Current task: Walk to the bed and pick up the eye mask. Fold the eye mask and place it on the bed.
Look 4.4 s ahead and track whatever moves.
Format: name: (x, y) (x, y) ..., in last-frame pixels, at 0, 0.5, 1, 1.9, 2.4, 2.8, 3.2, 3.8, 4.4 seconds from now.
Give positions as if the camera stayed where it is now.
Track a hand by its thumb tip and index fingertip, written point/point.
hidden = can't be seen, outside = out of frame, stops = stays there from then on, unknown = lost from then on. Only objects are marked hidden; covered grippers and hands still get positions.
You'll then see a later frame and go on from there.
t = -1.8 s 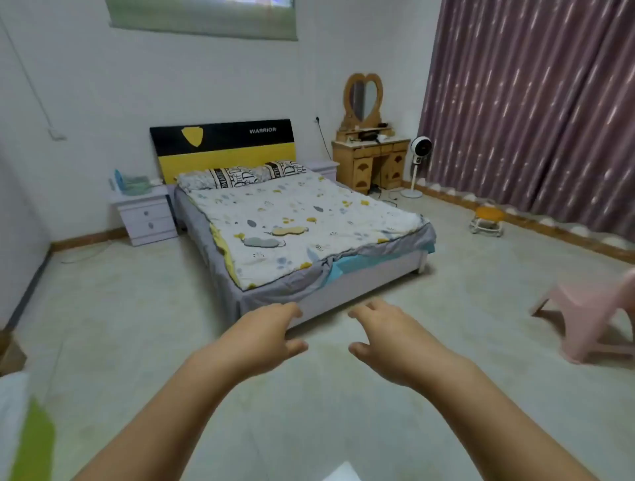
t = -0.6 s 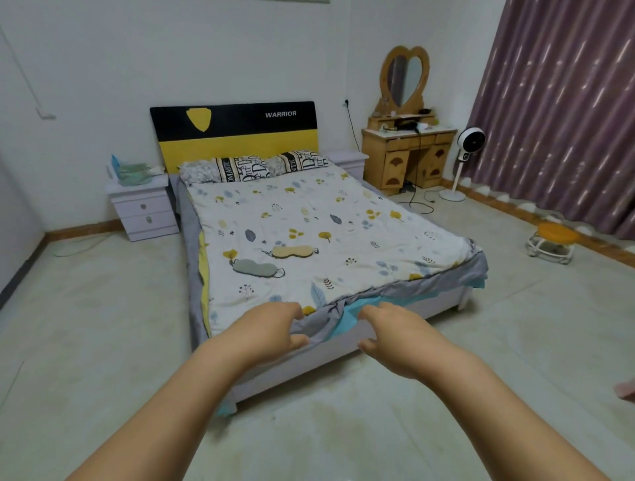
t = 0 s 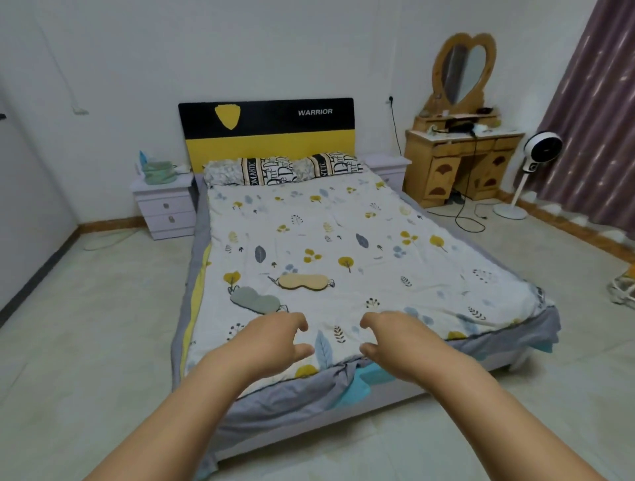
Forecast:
beige and green eye mask: (303, 281) (303, 281) (303, 281) (303, 281) (304, 281) (306, 280) (307, 278) (309, 283) (312, 289)
left hand: (314, 343)/(308, 322) (286, 274)/(280, 269) (273, 247)/(269, 247) (297, 273)/(294, 274) (293, 279)/(288, 272) (290, 277)/(287, 274) (298, 274)/(302, 278) (303, 278)/(306, 274) (310, 287)/(308, 278)
right hand: (363, 338)/(365, 325) (316, 271)/(319, 268) (303, 246)/(305, 247) (321, 273)/(320, 275) (322, 275)/(322, 266) (325, 274)/(326, 275) (306, 268)/(306, 265) (312, 274)/(315, 276) (313, 285)/(317, 276)

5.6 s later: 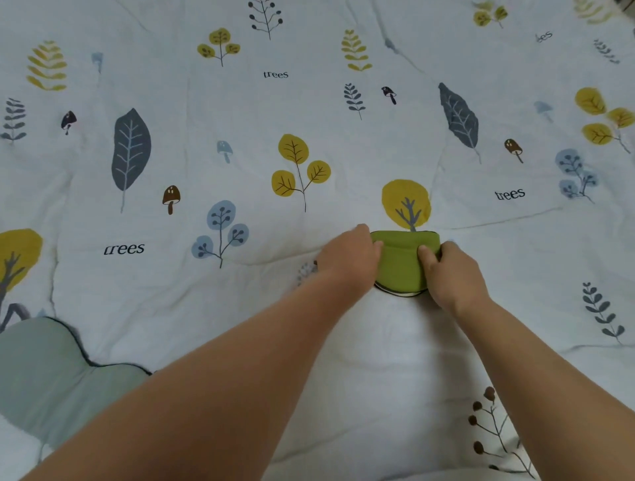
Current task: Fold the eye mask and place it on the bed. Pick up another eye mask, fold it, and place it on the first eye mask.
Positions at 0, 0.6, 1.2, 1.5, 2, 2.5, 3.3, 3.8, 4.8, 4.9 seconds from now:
beige and green eye mask: (403, 262) (400, 248) (410, 255) stops
gray and pink eye mask: (67, 389) (67, 389) (94, 401) (99, 398) (215, 352) (195, 366) (231, 349) (235, 351) (312, 306) (344, 283)
left hand: (376, 234)/(361, 240) (314, 237)/(312, 244) (129, 325)/(149, 312) (72, 352)/(104, 327) (155, 337)/(137, 331) (164, 338)/(147, 347) (168, 333)/(171, 319) (225, 356)/(227, 309) (289, 280)/(280, 287) (317, 260)/(314, 264)
right hand: (424, 243)/(434, 261) (388, 254)/(403, 248) (199, 377)/(215, 370) (135, 420)/(168, 399) (285, 298)/(290, 302) (223, 359)/(219, 330) (252, 325)/(251, 338) (239, 351)/(250, 302) (335, 290)/(344, 306) (370, 267)/(375, 280)

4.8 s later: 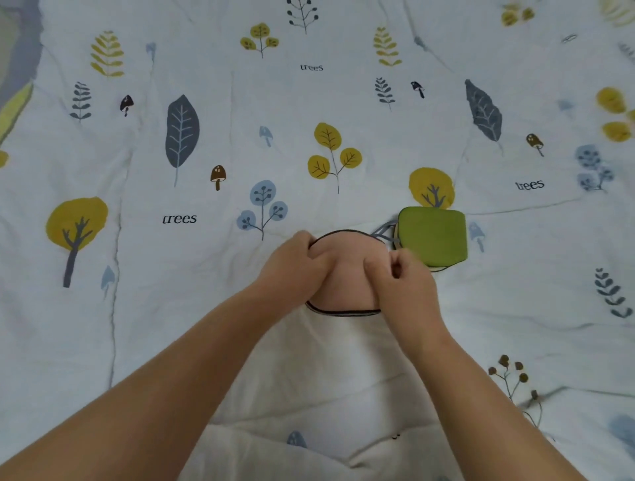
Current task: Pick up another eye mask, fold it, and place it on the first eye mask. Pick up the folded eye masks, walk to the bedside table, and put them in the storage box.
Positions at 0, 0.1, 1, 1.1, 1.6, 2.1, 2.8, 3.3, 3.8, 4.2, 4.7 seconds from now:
beige and green eye mask: (432, 237) (432, 237) (423, 273) (419, 278) (391, 346) hidden hidden hidden hidden hidden hidden
gray and pink eye mask: (348, 273) (379, 252) (427, 234) (426, 238) (386, 275) hidden hidden hidden hidden hidden hidden
left hand: (330, 248)/(321, 255) (355, 231)/(352, 236) (415, 223)/(398, 217) (412, 225)/(400, 218) (366, 243)/(359, 225) unknown
right hand: (370, 259)/(378, 273) (403, 238)/(407, 251) (435, 216)/(447, 219) (434, 219)/(447, 223) (397, 238)/(414, 221) unknown

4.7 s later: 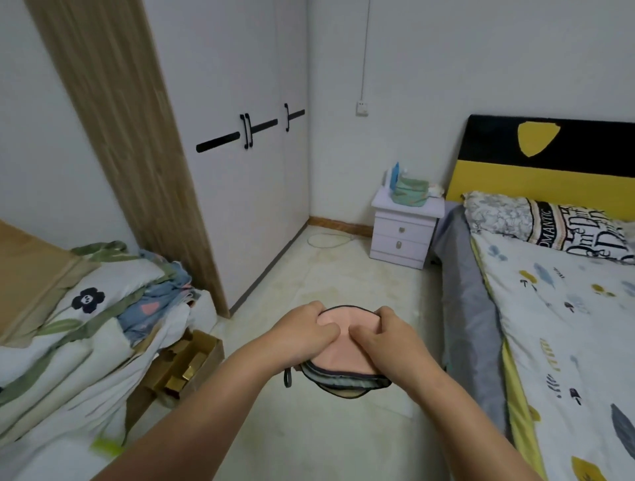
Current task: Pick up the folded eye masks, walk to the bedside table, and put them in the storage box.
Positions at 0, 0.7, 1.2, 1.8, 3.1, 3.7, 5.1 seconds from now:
beige and green eye mask: (345, 393) (355, 259) (364, 217) (373, 188) (403, 159) (418, 165) hidden
gray and pink eye mask: (345, 346) (356, 236) (366, 202) (376, 178) (406, 154) (418, 162) (409, 196)
left hand: (333, 323)/(331, 320) (349, 223)/(350, 225) (362, 192)/(362, 195) (374, 170)/(377, 171) (405, 150)/(407, 152) (417, 156)/(419, 158) (406, 193)/(406, 196)
right hand: (353, 322)/(364, 321) (362, 221)/(370, 226) (370, 190)/(376, 194) (381, 169)/(385, 172) (409, 150)/(413, 151) (420, 158)/(423, 161) (413, 193)/(413, 196)

